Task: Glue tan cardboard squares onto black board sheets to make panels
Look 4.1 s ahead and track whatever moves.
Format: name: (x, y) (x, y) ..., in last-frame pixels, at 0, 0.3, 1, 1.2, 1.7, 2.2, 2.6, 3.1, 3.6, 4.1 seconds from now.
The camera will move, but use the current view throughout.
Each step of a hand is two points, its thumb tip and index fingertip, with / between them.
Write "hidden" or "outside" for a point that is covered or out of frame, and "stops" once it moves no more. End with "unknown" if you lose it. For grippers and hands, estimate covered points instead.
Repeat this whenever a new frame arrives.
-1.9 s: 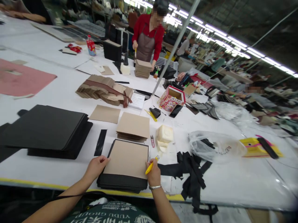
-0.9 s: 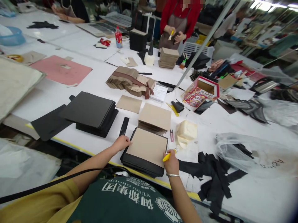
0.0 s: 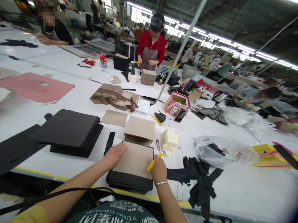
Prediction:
yellow-handled glue brush: (154, 162) (146, 163) (148, 149) (164, 155) (168, 179) (168, 180) (167, 184) (175, 182) (178, 174) (162, 162)
black fabric strip: (177, 175) (177, 175) (177, 175) (177, 175) (177, 175) (173, 175) (173, 175) (174, 174) (166, 175) (138, 157)
left hand: (120, 157)/(125, 151) (131, 166)/(134, 159) (131, 168)/(134, 159) (131, 169)/(134, 159) (131, 170)/(134, 160) (131, 170)/(134, 160) (131, 170)/(133, 160) (130, 170)/(133, 160) (152, 181)/(155, 164) (126, 157)/(125, 157)
right hand: (151, 161)/(153, 157) (144, 159)/(145, 155) (144, 146)/(144, 147) (161, 151)/(160, 153) (167, 179)/(167, 176) (167, 184)/(166, 178) (167, 188)/(165, 180) (170, 181)/(171, 178) (167, 169)/(172, 165) (156, 157)/(160, 156)

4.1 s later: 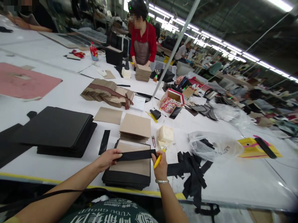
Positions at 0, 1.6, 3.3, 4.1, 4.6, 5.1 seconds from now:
yellow-handled glue brush: (159, 159) (151, 149) (148, 163) (154, 170) (162, 164) (133, 153)
black fabric strip: (136, 155) (136, 144) (133, 147) hidden hidden hidden
black board sheet: (53, 126) (53, 126) hidden (130, 160) stops
left hand: (123, 156)/(122, 155) (123, 141)/(121, 138) unknown
right hand: (154, 155)/(157, 153) (148, 147)/(150, 145) (142, 160)/(144, 155) (149, 167)/(153, 163) (157, 161)/(159, 156) (130, 150)/(129, 151)

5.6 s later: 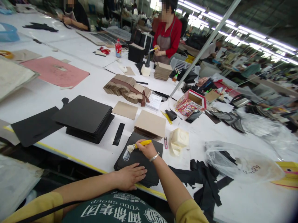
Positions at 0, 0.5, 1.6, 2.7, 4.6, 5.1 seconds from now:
yellow-handled glue brush: (140, 145) (156, 142) (184, 142) (176, 118) hidden (174, 145)
tan cardboard square: (150, 123) (150, 123) (150, 123) (150, 123) (156, 112) (157, 120)
left hand: (137, 189)/(147, 177) (141, 178)/(150, 172) (155, 147)/(159, 143) (155, 140)/(157, 132) (157, 116)/(158, 116) (144, 119)/(143, 118)
right hand: (138, 143)/(137, 145) (155, 140)/(153, 142) (179, 139)/(175, 138) (175, 115)/(174, 120) unknown

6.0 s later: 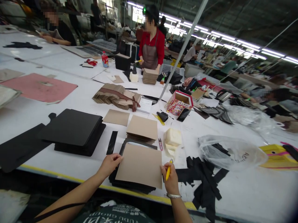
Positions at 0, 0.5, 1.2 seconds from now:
yellow-handled glue brush: (169, 171) (162, 164) (161, 162)
tan cardboard square: (140, 165) (138, 158) (137, 157)
left hand: (123, 157)/(122, 161) (123, 148)/(122, 153) (125, 149)/(122, 153)
right hand: (162, 166)/(165, 166) (157, 160)/(159, 160) (157, 159)/(159, 158)

